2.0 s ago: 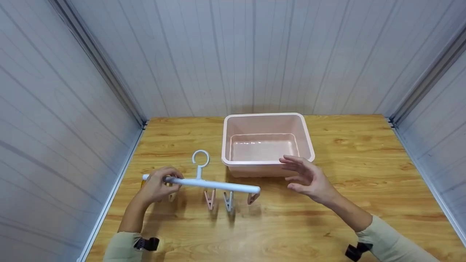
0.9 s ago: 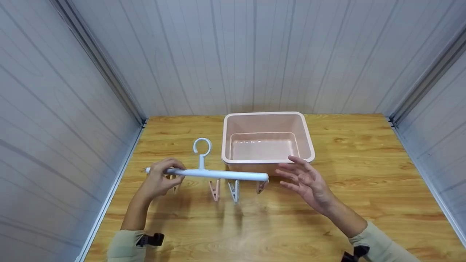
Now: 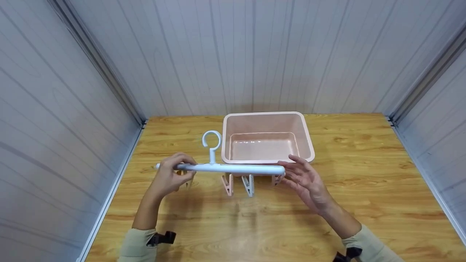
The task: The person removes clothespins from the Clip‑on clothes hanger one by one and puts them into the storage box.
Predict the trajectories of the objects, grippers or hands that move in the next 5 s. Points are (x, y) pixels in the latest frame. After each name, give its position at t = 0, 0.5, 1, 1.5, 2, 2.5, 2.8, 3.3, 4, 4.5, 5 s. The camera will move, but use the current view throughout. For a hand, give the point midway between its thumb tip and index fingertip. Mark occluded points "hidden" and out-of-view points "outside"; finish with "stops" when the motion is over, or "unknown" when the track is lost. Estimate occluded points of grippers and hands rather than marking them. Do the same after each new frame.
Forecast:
light blue clip-on clothes hanger: (213, 167) (219, 165) (223, 163) (226, 165) (228, 166) (233, 169) (234, 169) (228, 160) (233, 157) stops
pink clothespin: (277, 179) (283, 175) (286, 172) (292, 176) (296, 177) (301, 175) (302, 173) (295, 160) (297, 153) stops
pale blue clothespin: (248, 186) (255, 182) (260, 177) (263, 179) (265, 178) (272, 178) (275, 177) (271, 167) (275, 161) stops
left hand: (193, 167) (199, 165) (203, 165) (206, 167) (209, 168) (213, 173) (213, 174) (208, 166) (213, 165) stops
right hand: (290, 165) (288, 165) (286, 163) (288, 160) (291, 159) (296, 157) (300, 152) (299, 154) (299, 151) stops

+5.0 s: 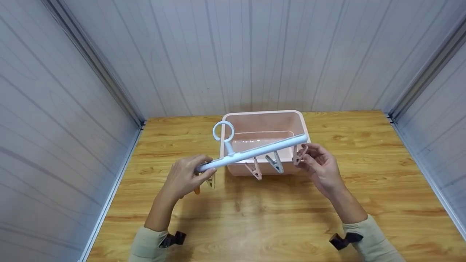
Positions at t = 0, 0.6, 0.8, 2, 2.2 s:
pink clothespin: (299, 155) (298, 159) (298, 159) (306, 165) (306, 166)
right hand: (300, 149) (296, 151) (296, 153) (301, 160) (302, 159)

